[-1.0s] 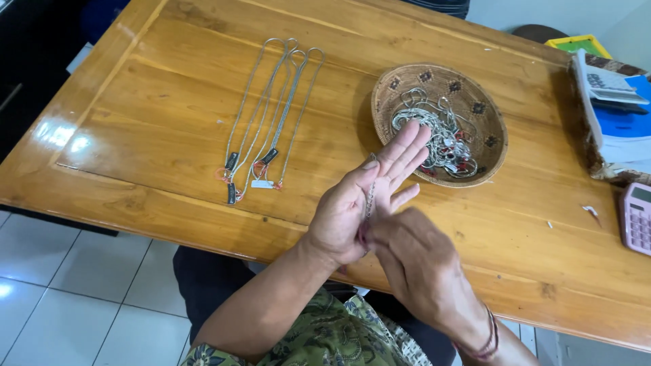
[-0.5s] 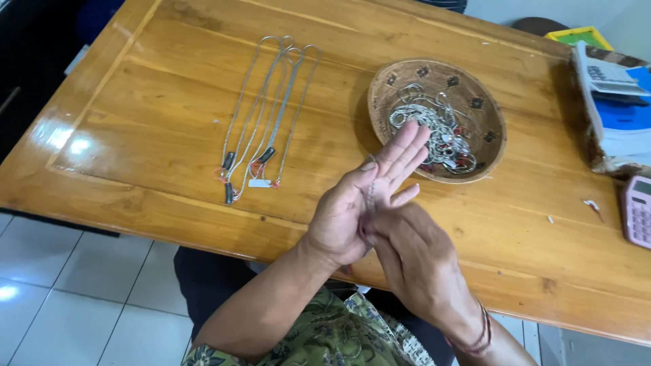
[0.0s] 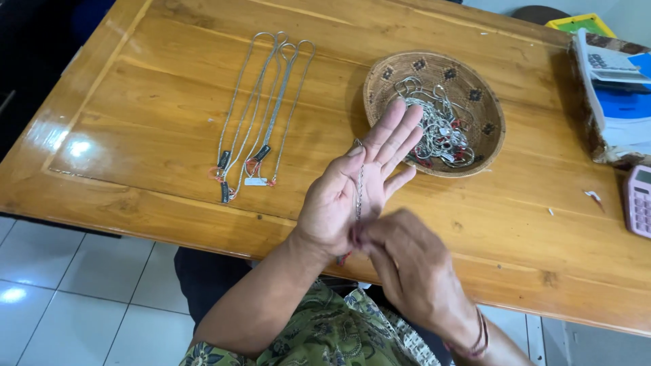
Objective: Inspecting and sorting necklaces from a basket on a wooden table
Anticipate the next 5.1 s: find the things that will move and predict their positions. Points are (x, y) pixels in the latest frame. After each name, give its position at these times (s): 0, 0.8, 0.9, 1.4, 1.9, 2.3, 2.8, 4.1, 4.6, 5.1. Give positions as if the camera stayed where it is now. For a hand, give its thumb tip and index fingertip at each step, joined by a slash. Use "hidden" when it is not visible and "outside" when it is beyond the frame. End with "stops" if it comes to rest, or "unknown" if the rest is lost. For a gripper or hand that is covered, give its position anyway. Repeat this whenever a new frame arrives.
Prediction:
silver chain necklace: (359, 195) (361, 222) (365, 217) (361, 207) (353, 188) (346, 197) (348, 193) (339, 187) (344, 218) (330, 197)
small maroon polishing cloth: (356, 235) (361, 197) (364, 191) (380, 132) (359, 216) (356, 223) (357, 221) (362, 217) (357, 251) (332, 214)
left hand: (363, 149)/(402, 102) (366, 148)/(412, 113) (359, 146)/(414, 120) (361, 164)/(393, 142) (346, 146)/(384, 110) (338, 143)/(376, 103) (338, 139)/(376, 97) (310, 155)/(361, 134) (327, 165)/(367, 137) (323, 158)/(368, 124)
right hand: (363, 242)/(359, 239) (369, 194)/(365, 194) (374, 186)/(370, 186) (385, 143)/(386, 139) (367, 223)/(365, 218) (364, 227)/(364, 222) (368, 225)/(367, 222) (370, 224)/(367, 223) (364, 256)/(360, 257) (342, 222)/(339, 214)

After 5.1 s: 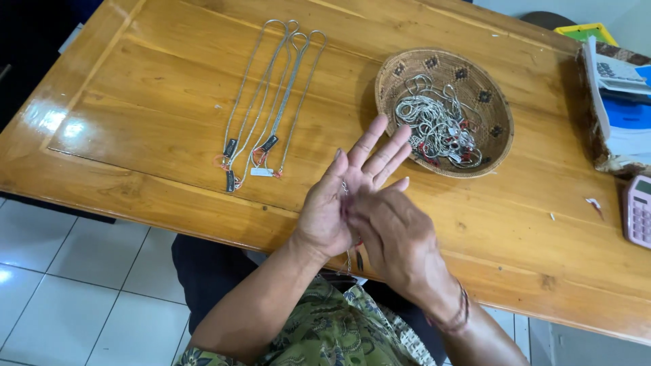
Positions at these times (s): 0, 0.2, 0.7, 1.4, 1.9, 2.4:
silver chain necklace: (346, 191) (351, 202) (365, 213) (367, 212) (368, 207) (408, 233)
small maroon polishing cloth: (347, 208) (358, 228) (379, 216) (376, 232) (398, 229) (444, 232)
left hand: (342, 151)/(388, 119) (344, 153)/(384, 122) (365, 163)/(403, 133) (373, 167)/(408, 141) (374, 150)/(414, 128) (429, 257)/(435, 316)
right hand: (356, 217)/(353, 208) (365, 235)/(364, 228) (378, 225)/(377, 217) (386, 231)/(379, 232) (408, 229)/(401, 226) (449, 233)/(443, 235)

